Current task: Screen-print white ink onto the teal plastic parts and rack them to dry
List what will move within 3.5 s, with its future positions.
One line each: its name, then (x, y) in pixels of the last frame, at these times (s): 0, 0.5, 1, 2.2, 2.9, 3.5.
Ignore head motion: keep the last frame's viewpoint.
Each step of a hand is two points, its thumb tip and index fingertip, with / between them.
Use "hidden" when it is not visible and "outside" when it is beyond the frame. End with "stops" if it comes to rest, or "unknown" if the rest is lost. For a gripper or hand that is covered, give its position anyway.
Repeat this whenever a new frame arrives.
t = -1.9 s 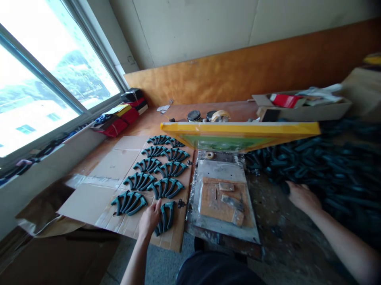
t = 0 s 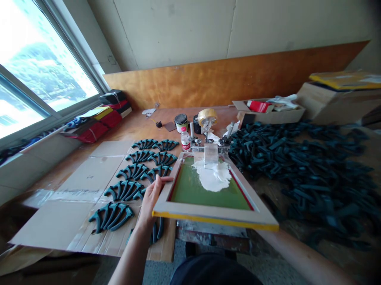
yellow-edged screen printing frame: (210, 188) (207, 198) (208, 198) (215, 163) (223, 138) (223, 138)
small squeegee: (211, 155) (209, 174) (207, 192) (211, 145) hidden hidden
teal plastic handle: hidden hidden hidden (215, 193) (178, 212) (129, 246)
left hand: (162, 176)/(172, 180) (176, 202)/(175, 193) (176, 201)/(177, 195) (156, 154)/(169, 154) (183, 211)/(186, 218) (134, 241)/(138, 255)

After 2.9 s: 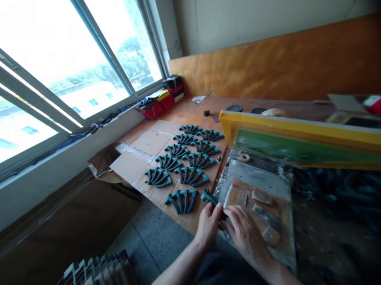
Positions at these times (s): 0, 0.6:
teal plastic handle: (213, 201) (166, 204)
left hand: (221, 203)/(221, 211) (171, 203)/(171, 214)
right hand: (225, 220)/(223, 214) (243, 230)/(240, 221)

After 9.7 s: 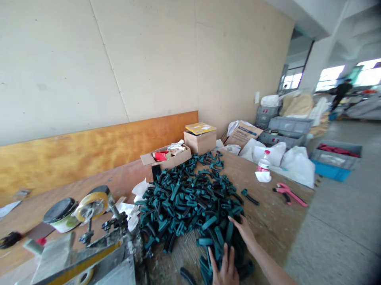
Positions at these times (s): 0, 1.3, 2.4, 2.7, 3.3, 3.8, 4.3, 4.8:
yellow-edged screen printing frame: (74, 265) (74, 265) (74, 265) (74, 265) (87, 244) outside outside outside
small squeegee: (55, 255) (55, 255) (55, 255) (55, 255) (55, 255) (55, 255) outside outside
teal plastic handle: hidden hidden (211, 242) outside outside hidden hidden hidden
bunch of teal plastic handles: (221, 241) (179, 262) (186, 271) hidden hidden hidden hidden hidden
left hand: (236, 270)/(236, 259) outside/(152, 270) outside/(182, 276) outside outside outside outside outside
right hand: (233, 215)/(237, 213) (184, 263)/(185, 233) (211, 243)/(209, 231) outside outside outside/(118, 277) outside outside

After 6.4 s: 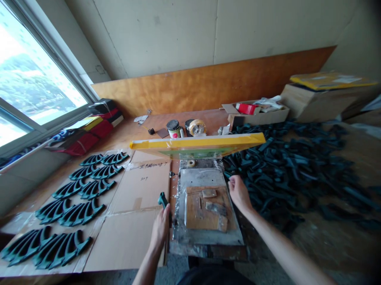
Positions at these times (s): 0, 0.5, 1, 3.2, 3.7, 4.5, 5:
yellow-edged screen printing frame: (199, 146) (199, 146) (201, 200) (200, 145) (200, 145) (201, 205) (202, 205)
small squeegee: hidden hidden (203, 165) hidden hidden (203, 179) (206, 199)
teal plastic handle: (164, 204) (153, 221) stops
teal plastic handle: hidden (210, 193) hidden hidden (141, 227) stops
teal plastic handle: hidden hidden hidden (236, 182) (214, 196) hidden hidden
left hand: (172, 207)/(175, 215) (158, 177)/(161, 178) (159, 193)/(167, 191) unknown
right hand: (227, 186)/(225, 184) (221, 194)/(211, 190) (227, 181)/(222, 177) (235, 188)/(236, 184) (226, 196)/(215, 191) (204, 182)/(202, 179) (210, 201)/(207, 205)

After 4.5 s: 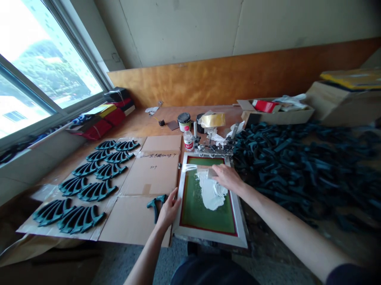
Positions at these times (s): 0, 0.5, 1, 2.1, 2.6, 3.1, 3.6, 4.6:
yellow-edged screen printing frame: (208, 198) (209, 198) (211, 198) (215, 139) (215, 139) (212, 191) (208, 198) (219, 164)
small squeegee: (213, 173) (214, 193) (214, 161) hidden hidden (215, 156) (216, 201) (217, 145)
teal plastic handle: hidden hidden hidden (264, 191) (232, 190) hidden hidden (218, 195)
left hand: (182, 198)/(178, 190) (181, 197)/(180, 192) (176, 188)/(177, 184) (147, 206)/(151, 216) (161, 166)/(165, 170) (170, 181)/(176, 181) (181, 200)/(179, 193) (159, 154)/(173, 156)
right hand: (215, 176)/(213, 173) (220, 195)/(216, 198) (216, 162)/(212, 148) (259, 195)/(259, 186) (237, 188)/(232, 187) (238, 185)/(232, 183) (223, 198)/(219, 203) (236, 167)/(237, 169)

